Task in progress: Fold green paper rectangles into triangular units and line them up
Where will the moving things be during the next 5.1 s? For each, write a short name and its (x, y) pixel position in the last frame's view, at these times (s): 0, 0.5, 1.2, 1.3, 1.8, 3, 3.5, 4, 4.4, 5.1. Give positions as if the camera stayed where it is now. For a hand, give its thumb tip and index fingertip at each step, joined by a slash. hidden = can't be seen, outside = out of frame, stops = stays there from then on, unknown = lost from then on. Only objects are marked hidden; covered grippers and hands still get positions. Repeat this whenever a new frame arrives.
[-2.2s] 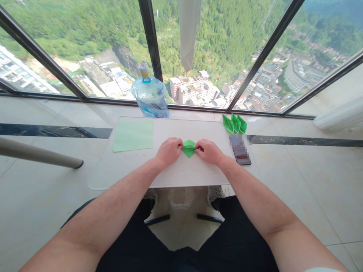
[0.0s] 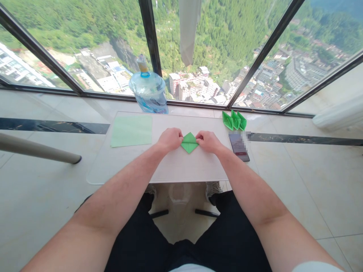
left hand: (180, 138)/(182, 139) (181, 139)/(181, 140) (197, 159)/(194, 146) (197, 160)/(194, 146) stops
right hand: (198, 140)/(196, 140) (198, 140)/(196, 140) (197, 141)/(196, 141) (195, 139)/(194, 139) (191, 136)/(190, 134) (182, 140)/(183, 142) (193, 134)/(191, 134) (193, 133)/(191, 135) (192, 135)/(192, 135) (200, 143)/(200, 145)

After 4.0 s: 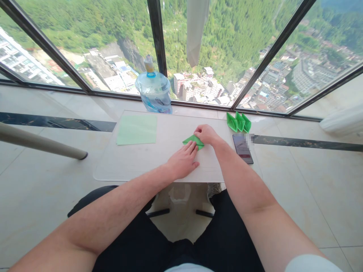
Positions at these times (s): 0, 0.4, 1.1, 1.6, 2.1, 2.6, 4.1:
left hand: (198, 163)/(197, 147) (199, 162)/(197, 147) (199, 162)/(199, 147) (199, 162)/(198, 147) (199, 162)/(198, 147) (198, 162)/(198, 147) (179, 142)/(184, 137)
right hand: (196, 134)/(195, 136) (196, 135)/(195, 135) (203, 144)/(204, 146) (200, 141)/(204, 145) (200, 143)/(203, 144) (203, 143)/(205, 145) (200, 143)/(200, 145)

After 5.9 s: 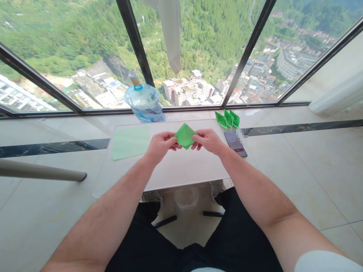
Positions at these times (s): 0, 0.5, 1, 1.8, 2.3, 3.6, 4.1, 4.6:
folded green paper piece: (185, 136) (184, 141) (183, 142) (179, 145) (179, 145) (179, 146) stops
left hand: (181, 138)/(179, 137) (176, 138)/(177, 135) (174, 139)/(174, 137) (185, 141)/(184, 141) (185, 141)/(182, 142) (183, 141)/(180, 144) (182, 140)/(178, 145) (179, 139)/(177, 145)
right hand: (190, 138)/(190, 141) (192, 140)/(186, 135) (192, 141)/(187, 139) (185, 141)/(185, 140) (183, 144)/(184, 143) (185, 141)/(190, 145) stops

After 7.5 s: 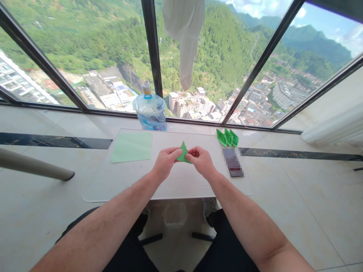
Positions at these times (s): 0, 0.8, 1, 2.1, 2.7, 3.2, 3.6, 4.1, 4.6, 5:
folded green paper piece: (183, 153) (190, 164) (191, 167) (183, 153) (184, 156) (185, 155) (185, 151) (188, 151) (189, 152) (188, 150)
left hand: (185, 151)/(187, 152) (192, 158)/(188, 163) (193, 159)/(188, 165) (191, 155)/(188, 148) (191, 154)/(190, 149) (188, 158)/(190, 149) (189, 153)/(184, 148) (186, 156)/(186, 147) (187, 152)/(185, 145) (187, 152)/(185, 144)
right hand: (185, 156)/(188, 155) (190, 152)/(190, 154) (190, 151)/(190, 154) (185, 158)/(186, 157) (185, 159)/(184, 160) (187, 158)/(183, 157) (188, 155)/(189, 159) (190, 153)/(192, 155) (193, 152)/(193, 153) (193, 151)/(193, 150)

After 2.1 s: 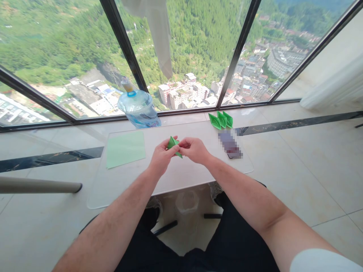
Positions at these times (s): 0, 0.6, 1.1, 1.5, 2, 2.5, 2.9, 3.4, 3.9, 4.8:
folded green paper piece: (174, 146) (175, 148) (176, 148) (177, 143) (179, 143) (181, 144) (180, 141) (180, 140) (173, 142) (174, 146)
right hand: (177, 150)/(178, 149) (176, 151)/(176, 152) (179, 150)/(175, 149) (181, 147)/(182, 150) (182, 144)/(185, 145) (185, 142)/(186, 144) (185, 141)/(185, 141) (185, 141)/(184, 138) (180, 138)/(181, 133) (180, 148)/(181, 145)

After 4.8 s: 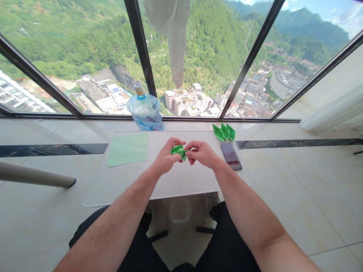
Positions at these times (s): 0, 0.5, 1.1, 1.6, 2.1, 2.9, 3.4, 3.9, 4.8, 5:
folded green paper piece: (179, 152) (181, 155) (179, 157) (181, 161) (179, 154) (181, 156) (181, 154) (185, 154) (183, 151) (183, 151)
left hand: (181, 157)/(182, 145) (184, 152)/(181, 145) (179, 150)/(180, 151) (180, 154)/(183, 153) (181, 148)/(179, 147) (184, 149)/(180, 148) (182, 148)/(178, 149) (187, 155)/(187, 150) (187, 150)/(183, 150) (187, 150)/(183, 151)
right hand: (184, 155)/(185, 151) (185, 160)/(185, 156) (186, 161)/(184, 158) (188, 162)/(185, 160) (186, 154)/(185, 145) (185, 150)/(189, 152) (183, 149)/(187, 151) (188, 149)/(190, 149) (185, 148)/(186, 147) (184, 147)/(186, 147)

